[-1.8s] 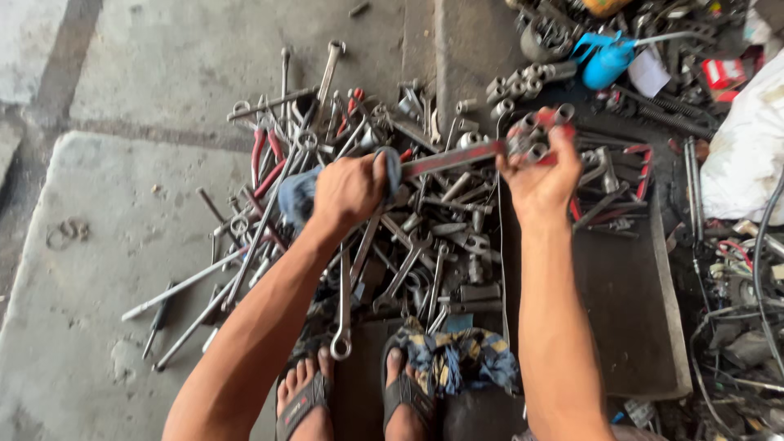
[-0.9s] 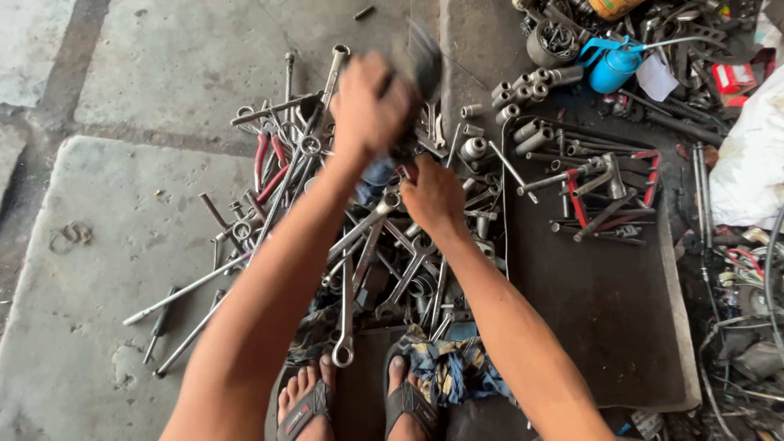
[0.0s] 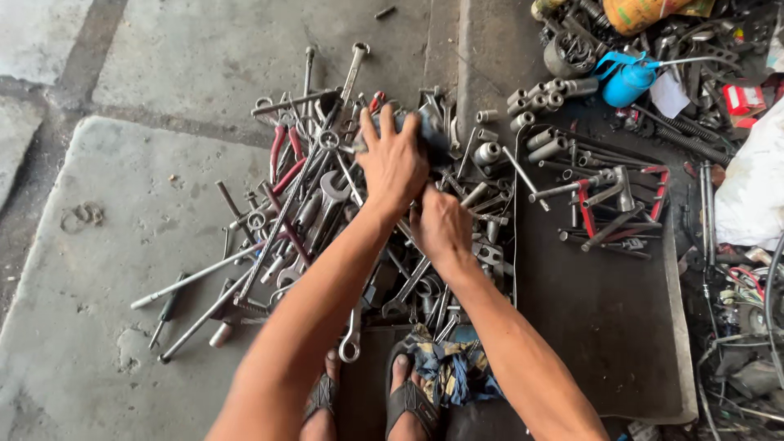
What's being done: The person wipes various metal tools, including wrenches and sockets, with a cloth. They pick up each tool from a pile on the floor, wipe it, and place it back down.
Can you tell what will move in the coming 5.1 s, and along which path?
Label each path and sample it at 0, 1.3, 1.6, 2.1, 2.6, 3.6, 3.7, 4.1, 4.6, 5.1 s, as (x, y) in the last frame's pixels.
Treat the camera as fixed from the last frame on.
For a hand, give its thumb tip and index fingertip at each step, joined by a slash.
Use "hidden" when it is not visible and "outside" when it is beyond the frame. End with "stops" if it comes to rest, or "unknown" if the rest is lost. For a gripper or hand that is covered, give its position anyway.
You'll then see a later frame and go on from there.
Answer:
blue and yellow checked cloth: (419, 132) (399, 161) (391, 153) (379, 134) (380, 127) (481, 72) (490, 69) (594, 95) (579, 164) (475, 162)
large red wrench: (419, 196) (432, 205) (517, 260) (651, 231) (627, 175) stops
left hand: (414, 136)/(410, 115) (390, 118)/(391, 126) (357, 98)/(367, 122) (341, 73)/(364, 84) (340, 67)/(353, 74) (511, 44)/(506, 55) (494, 44)/(492, 51) (438, 137)/(439, 137) (432, 148)/(428, 149) (463, 137)/(465, 135)
right hand: (423, 204)/(428, 202) (416, 233)/(408, 229) (506, 263)/(488, 250) (648, 225)/(648, 224) (529, 204)/(525, 198) (536, 17)/(489, 40) (552, 25)/(504, 41) (647, 87)/(620, 67) (623, 162)/(602, 143) (504, 149)/(478, 138)

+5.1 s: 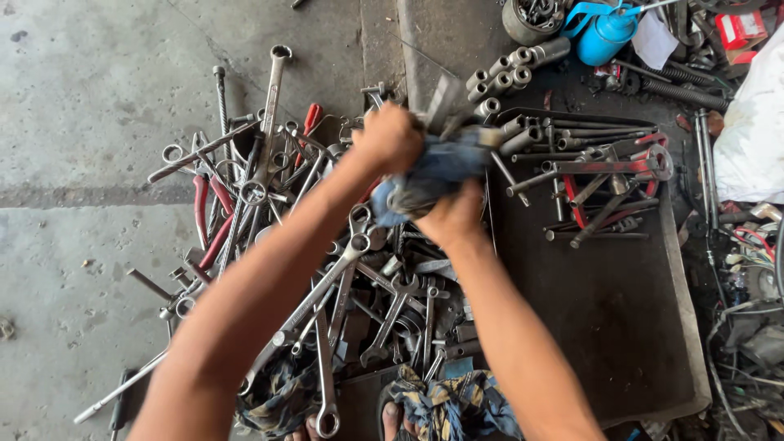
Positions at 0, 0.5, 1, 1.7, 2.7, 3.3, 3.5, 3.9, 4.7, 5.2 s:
blue and yellow checked cloth: (431, 174) (433, 171) (421, 154) (409, 113) (399, 133) (420, 159) (380, 159) (368, 189) (362, 237) (400, 249)
thick steel socket wrench: (439, 104) (398, 191) (407, 181) (407, 168) (402, 178) (403, 111) (404, 126) (351, 143) (358, 152) (452, 156)
left hand: (414, 141)/(416, 135) (396, 199)/(371, 200) (414, 216)/(403, 218) (397, 197)/(382, 208) (394, 208)/(379, 222) (384, 169)/(380, 178) (381, 198)/(375, 196) (348, 132)/(354, 142) (341, 118)/(353, 126) (419, 230)/(413, 216)
right hand: (463, 152)/(430, 144) (461, 165)/(433, 161) (443, 141)/(421, 142) (434, 91)/(415, 96) (434, 103)/(417, 106) (436, 133)/(419, 132) (406, 152)/(398, 140) (377, 181)/(369, 187) (366, 218)/(361, 216) (444, 184)/(426, 195)

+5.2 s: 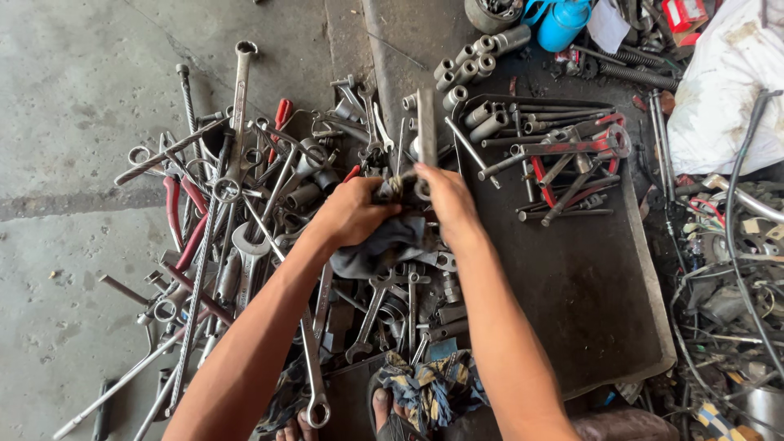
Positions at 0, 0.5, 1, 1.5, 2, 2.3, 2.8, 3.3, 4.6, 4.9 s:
blue and yellow checked cloth: (382, 233) (410, 157) (355, 80) (328, 82) (335, 120) (345, 142) (355, 138) stops
thick steel socket wrench: (425, 135) (514, 106) (522, 113) (529, 119) stops
double-ended ring spanner: hidden hidden hidden hidden hidden hidden hidden (291, 337) (306, 359) (306, 359)
long combination wrench: hidden hidden (276, 282) (276, 282) (276, 282) (276, 282) (276, 282) (301, 305) (272, 344) (272, 344)
left hand: (400, 212)/(393, 199) (436, 143)/(431, 137) (360, 50)/(350, 45) (317, 59)/(321, 33) (224, 162)/(222, 159) (259, 187)/(259, 187) (268, 223)/(262, 221) (308, 310)/(290, 303) (281, 238)/(281, 236) (304, 238)/(322, 218)
right hand: (421, 166)/(405, 178) (505, 123)/(494, 125) (479, 52)/(485, 74) (334, 40)/(319, 49) (353, 91)/(340, 98) (364, 109)/(348, 118) (378, 108)/(364, 117) (376, 107)/(356, 117) (385, 107)/(366, 118) (383, 108)/(358, 120)

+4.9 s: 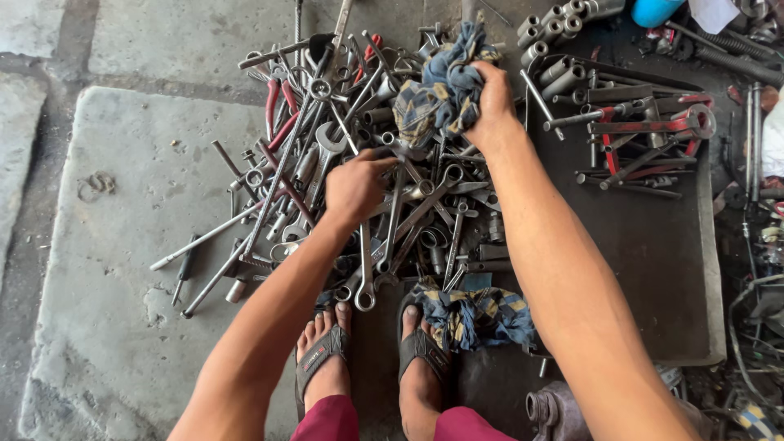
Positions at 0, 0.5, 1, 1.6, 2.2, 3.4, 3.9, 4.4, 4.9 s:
blue and yellow checked cloth: (443, 88) (446, 92) (449, 89) (436, 90) (438, 78) (443, 79) (441, 81) (403, 101) (391, 127)
long twisted steel rod: (272, 184) (272, 184) hidden hidden (328, 226) (351, 223) stops
left hand: (379, 175)/(398, 161) (365, 176)/(368, 169) (319, 150)/(304, 136) (314, 161)/(273, 154) (326, 185)/(325, 195) (316, 145)/(296, 151) (312, 143)/(297, 142) (313, 145)/(299, 142) (321, 128)/(307, 126)
right hand: (474, 62)/(449, 71) (474, 64)/(455, 76) (480, 59)/(454, 64) (465, 61)/(438, 69) (466, 45)/(437, 50) (472, 52)/(447, 58) (468, 53)/(442, 61) (425, 78)/(403, 83) (401, 115)/(379, 121)

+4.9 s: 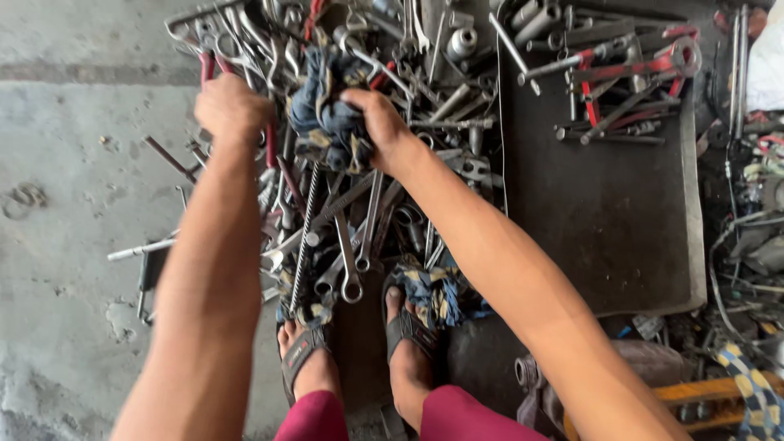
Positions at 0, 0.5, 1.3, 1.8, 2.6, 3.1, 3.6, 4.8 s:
blue and yellow checked cloth: (331, 108) (341, 99) (364, 107) (337, 88) (372, 59) (343, 90) (337, 168) (365, 189)
L-shaped steel socket handle: hidden (234, 103) (146, 52) (275, 98) (394, 147) (334, 92) (352, 108) (329, 93)
red-handled pliers: (214, 61) (214, 61) (109, 14) outside stops
left hand: (256, 109)/(239, 107) (227, 133)/(240, 149) (157, 77)/(152, 95) (275, 150)/(285, 181) (389, 185)/(370, 189) (323, 12)/(313, 63) (322, 47)/(324, 92) (300, 48)/(321, 102)
right hand: (339, 93)/(316, 101) (359, 82)/(333, 91) (386, 85)/(364, 97) (381, 60)/(346, 62) (399, 38)/(392, 47) (333, 102)/(330, 98) (364, 155)/(346, 160) (370, 183)/(363, 191)

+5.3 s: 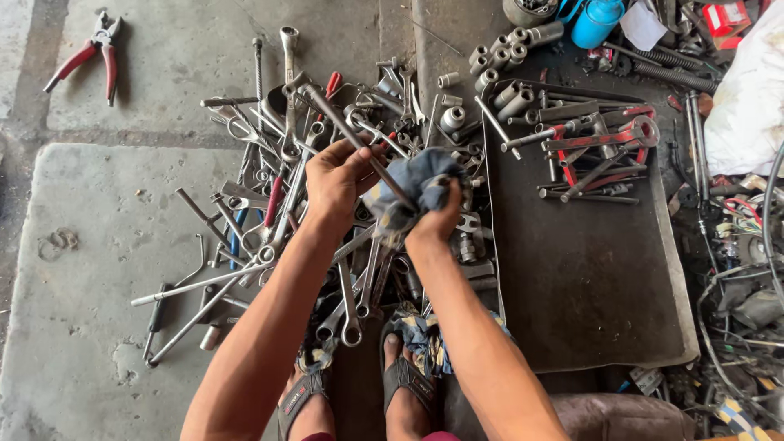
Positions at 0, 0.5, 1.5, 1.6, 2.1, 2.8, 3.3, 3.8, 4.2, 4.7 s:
blue and yellow checked cloth: (414, 190) (420, 180) (437, 170) (435, 168) (433, 187) (366, 193) (376, 172) (391, 166) (426, 149) (374, 178)
L-shaped steel socket handle: (358, 145) (348, 139) (397, 183) (395, 187) (346, 155) (422, 155) (606, 170) (572, 209) stops
left hand: (367, 149)/(371, 139) (353, 139)/(361, 128) (382, 206)/(387, 187) (384, 210)/(389, 190) (335, 188)/(338, 182) (372, 176)/(367, 163) (367, 160)/(359, 147) (411, 166)/(408, 139) (262, 149)/(244, 142) (270, 172)/(274, 165)
right hand: (457, 178)/(436, 168) (459, 145)/(436, 148) (466, 140)/(437, 138) (473, 142)/(441, 139) (457, 162)/(440, 172) (408, 206)/(407, 208) (572, 154)/(567, 157) (435, 124)/(395, 125) (465, 96)/(425, 111) (409, 142)/(375, 148)

